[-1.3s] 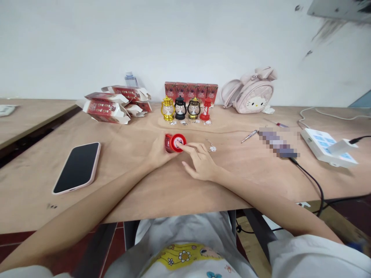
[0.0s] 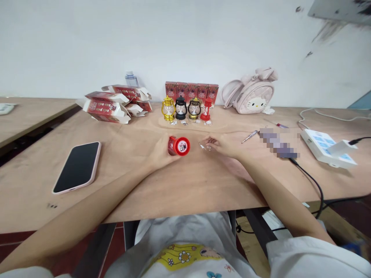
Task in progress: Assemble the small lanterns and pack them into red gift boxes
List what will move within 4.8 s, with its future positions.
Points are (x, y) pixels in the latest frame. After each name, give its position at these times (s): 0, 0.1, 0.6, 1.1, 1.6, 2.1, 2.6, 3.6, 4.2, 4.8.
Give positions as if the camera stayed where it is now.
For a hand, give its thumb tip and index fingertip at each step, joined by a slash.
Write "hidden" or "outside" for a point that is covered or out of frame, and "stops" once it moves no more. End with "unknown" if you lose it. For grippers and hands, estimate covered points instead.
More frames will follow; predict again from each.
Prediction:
red mini lantern: (179, 146) (178, 146) (178, 146) (179, 146) (179, 146) (179, 147) (180, 152) stops
small white battery cover: (208, 147) (208, 144) (202, 144) (201, 147) (196, 149) (197, 140) (186, 153) (187, 155) stops
right hand: (208, 144)/(202, 143) (207, 141)/(203, 139) (204, 141)/(198, 142) (200, 144)/(199, 148) (198, 147)/(196, 149) (198, 142)/(200, 138) (190, 152)/(187, 151) (190, 152)/(187, 154) (189, 153)/(189, 156) (186, 156)/(186, 151)

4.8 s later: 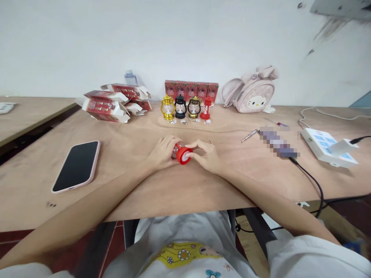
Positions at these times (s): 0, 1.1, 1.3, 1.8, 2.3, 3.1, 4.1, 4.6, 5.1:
small white battery cover: (185, 156) (185, 155) (185, 154) (185, 154) (185, 152) (188, 148) (188, 147) (184, 147) (184, 149)
right hand: (185, 155)/(185, 150) (190, 155)/(184, 147) (190, 155)/(184, 146) (189, 154)/(183, 144) (188, 152)/(184, 141) (192, 150)/(190, 152) (199, 142)/(196, 142) (203, 146)/(199, 144) (201, 147)/(200, 147)

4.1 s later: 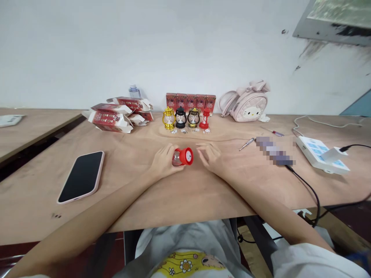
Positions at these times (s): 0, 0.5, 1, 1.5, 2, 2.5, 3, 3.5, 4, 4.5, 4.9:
right hand: (200, 151)/(196, 152) (203, 154)/(200, 153) (202, 155)/(201, 156) (203, 155)/(201, 157) (202, 153)/(199, 153) (196, 165)/(189, 165) (196, 164)/(187, 165) (195, 164)/(188, 167) (195, 162)/(192, 164) (193, 164)/(190, 162) (193, 163)/(190, 162)

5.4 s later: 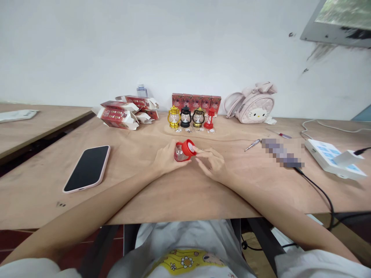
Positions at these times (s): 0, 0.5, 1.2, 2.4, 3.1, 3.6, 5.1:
left hand: (190, 160)/(181, 145) (190, 160)/(181, 145) (190, 160)/(181, 145) (189, 161)/(181, 146) (189, 162)/(182, 147) (187, 157)/(178, 139) (183, 148)/(181, 137)
right hand: (199, 160)/(194, 156) (200, 159)/(196, 160) (199, 159)/(195, 160) (198, 160)/(195, 161) (196, 161)/(195, 158) (200, 154)/(202, 148) (206, 148)/(203, 145)

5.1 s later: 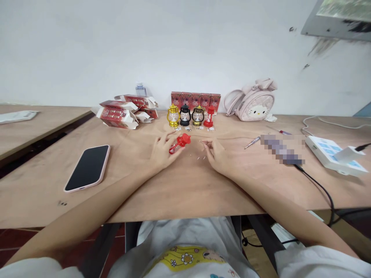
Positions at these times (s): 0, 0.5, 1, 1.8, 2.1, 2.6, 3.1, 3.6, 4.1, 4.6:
red mini lantern: (180, 143) (182, 160) (183, 162) (183, 163) (183, 163) (183, 164) (180, 163) (182, 164) (186, 165) (186, 165)
thin wire lantern handle: (202, 148) (201, 151) (202, 151) (202, 151) (202, 150) (202, 150) (201, 154) (200, 153) (202, 157) (202, 158)
left hand: (182, 147)/(180, 135) (188, 150)/(189, 151) (191, 153)/(192, 156) (192, 154)/(193, 157) (192, 153)/(193, 156) (191, 154)/(193, 156) (186, 154)/(192, 155) (189, 161)/(191, 154) (192, 162)/(186, 159) (192, 163)/(189, 160)
right hand: (206, 146)/(202, 143) (201, 146)/(204, 144) (202, 145)/(206, 143) (203, 145)/(207, 143) (204, 144)/(208, 143) (203, 144)/(209, 143) (201, 147)/(201, 150) (204, 148)/(204, 148) (199, 148)/(201, 152) (197, 149)/(198, 154)

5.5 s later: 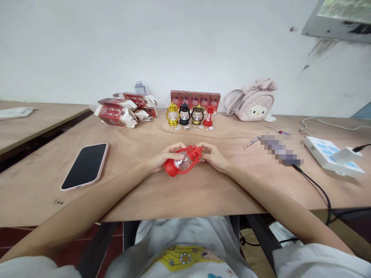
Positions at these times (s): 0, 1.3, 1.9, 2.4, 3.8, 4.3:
red mini lantern: (183, 161) (187, 151) (205, 142) hidden (221, 135) (221, 135)
red gift box with white flaps: (115, 114) (115, 114) (115, 114) (115, 114) (180, 141) (182, 141)
left hand: (185, 158)/(185, 153) (193, 163)/(189, 144) (179, 157)/(178, 141) (144, 134)/(136, 125) (192, 163)/(201, 162) (190, 160)/(195, 162)
right hand: (195, 156)/(196, 151) (191, 160)/(189, 146) (198, 147)/(207, 139) unknown

